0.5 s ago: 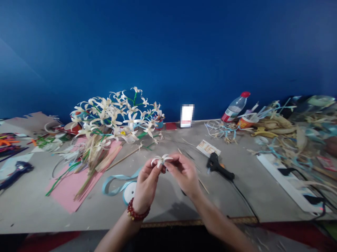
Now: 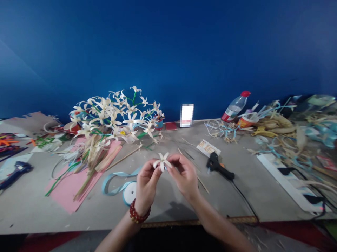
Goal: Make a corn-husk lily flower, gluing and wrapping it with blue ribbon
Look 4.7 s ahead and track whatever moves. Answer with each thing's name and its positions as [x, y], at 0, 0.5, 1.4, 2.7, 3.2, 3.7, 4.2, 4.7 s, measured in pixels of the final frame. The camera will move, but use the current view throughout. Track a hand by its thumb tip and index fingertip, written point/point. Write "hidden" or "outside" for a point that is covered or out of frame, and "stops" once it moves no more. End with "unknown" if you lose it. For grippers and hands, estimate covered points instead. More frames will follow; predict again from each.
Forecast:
left hand: [161, 165]/[162, 164] [162, 165]/[161, 165] [163, 167]/[163, 167] [163, 168]/[163, 173] [165, 171]/[162, 179] [164, 169]/[164, 171] [164, 173]/[161, 180] [164, 170]/[163, 171]
right hand: [166, 163]/[166, 164] [167, 162]/[168, 164] [166, 165]/[167, 168] [166, 162]/[165, 166] [166, 166]/[167, 169] [166, 164]/[167, 169] [166, 167]/[167, 170] [166, 164]/[166, 166]

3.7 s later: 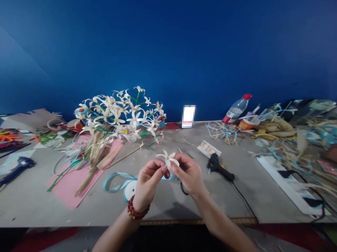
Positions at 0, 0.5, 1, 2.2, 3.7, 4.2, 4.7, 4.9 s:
left hand: [166, 167]/[166, 169] [166, 170]/[163, 178] [166, 168]/[165, 169] [166, 167]/[166, 168] [166, 168]/[165, 171] [168, 167]/[168, 171] [163, 163]/[162, 164] [162, 163]/[162, 164]

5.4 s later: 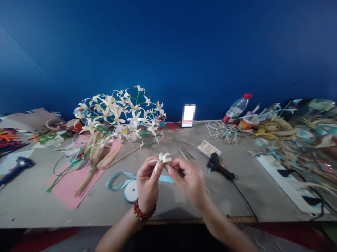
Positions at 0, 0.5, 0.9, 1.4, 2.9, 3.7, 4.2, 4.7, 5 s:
right hand: [168, 166]/[166, 169] [167, 166]/[165, 171] [169, 168]/[169, 173] [167, 171]/[171, 176] [165, 169]/[170, 176] [167, 171]/[167, 174] [166, 168]/[171, 174] [167, 169]/[167, 173] [166, 169]/[166, 173]

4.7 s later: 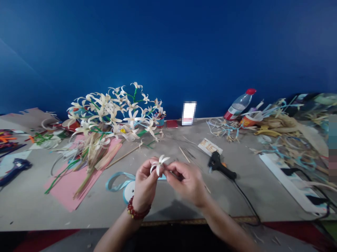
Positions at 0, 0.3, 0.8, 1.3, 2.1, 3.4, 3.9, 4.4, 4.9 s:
left hand: [161, 167]/[160, 166] [162, 169]/[159, 167] [163, 172]/[161, 171] [164, 170]/[160, 166] [164, 170]/[162, 167] [164, 171]/[161, 170] [165, 173]/[163, 174] [164, 172]/[161, 170] [163, 174]/[161, 172]
right hand: [167, 172]/[166, 176] [165, 172]/[166, 177] [165, 173]/[172, 177] [166, 173]/[168, 176] [166, 172]/[171, 177] [168, 174]/[167, 176] [167, 176]/[172, 179] [168, 176]/[167, 180] [166, 177]/[171, 180]

